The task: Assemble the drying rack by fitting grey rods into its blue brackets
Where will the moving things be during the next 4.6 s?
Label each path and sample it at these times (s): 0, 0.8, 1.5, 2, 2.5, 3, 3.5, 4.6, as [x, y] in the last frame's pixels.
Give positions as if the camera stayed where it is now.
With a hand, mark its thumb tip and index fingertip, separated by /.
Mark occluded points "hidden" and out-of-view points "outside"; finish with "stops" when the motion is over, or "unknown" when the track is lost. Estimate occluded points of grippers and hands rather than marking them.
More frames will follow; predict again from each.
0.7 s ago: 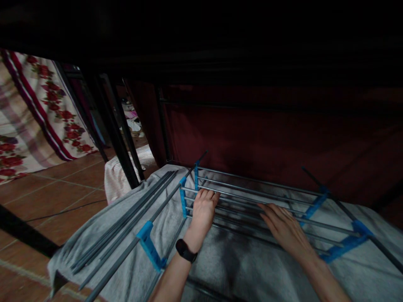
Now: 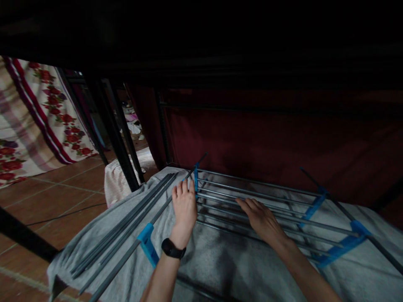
grey drying rack frame with blue brackets: [254, 218] [253, 221] [251, 219] [249, 217] [248, 214] [245, 216] stops
left hand: [190, 194]/[194, 182] [180, 189]/[180, 189] [184, 191]/[186, 183] [180, 191]/[180, 186] [184, 188]/[183, 181] [183, 190]/[184, 182] [183, 191]/[181, 182] [186, 191]/[185, 185]
right hand: [252, 212]/[236, 202] [253, 212]/[236, 202] [249, 210]/[237, 202] [243, 209]/[238, 202] [242, 209]/[236, 200] [190, 191]/[186, 190] stops

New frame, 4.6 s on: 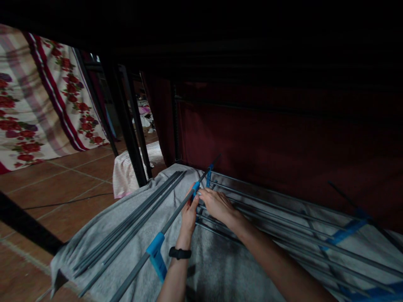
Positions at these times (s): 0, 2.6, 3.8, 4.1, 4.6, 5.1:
left hand: [198, 195]/[197, 187] [198, 193]/[198, 195] [232, 222]/[231, 221] [237, 226]/[234, 223] [236, 225]/[234, 224] [235, 224]/[234, 223]
right hand: [201, 196]/[198, 196] [281, 223]/[279, 225] [284, 224]/[286, 228] [286, 226]/[284, 224] [285, 227]/[285, 229] [285, 227]/[284, 230]

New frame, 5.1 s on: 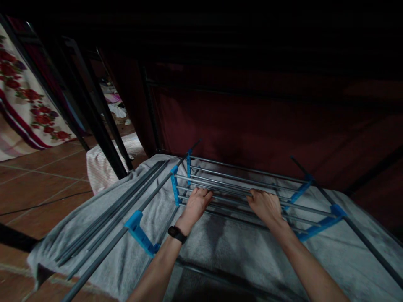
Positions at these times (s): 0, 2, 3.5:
grey drying rack frame with blue brackets: [238, 201] [230, 204] [238, 196]
left hand: [212, 200]/[211, 200] [181, 191]/[176, 193] [186, 184]/[185, 186]
right hand: [252, 195]/[252, 198] [303, 233]/[306, 225] [302, 220]/[300, 216]

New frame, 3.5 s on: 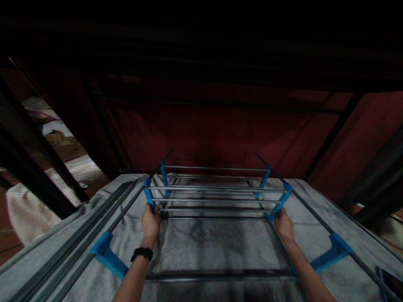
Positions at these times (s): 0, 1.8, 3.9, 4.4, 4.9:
left hand: [157, 207]/[156, 209] [169, 220]/[168, 214] unknown
right hand: [275, 214]/[274, 211] [246, 256]/[240, 248] stops

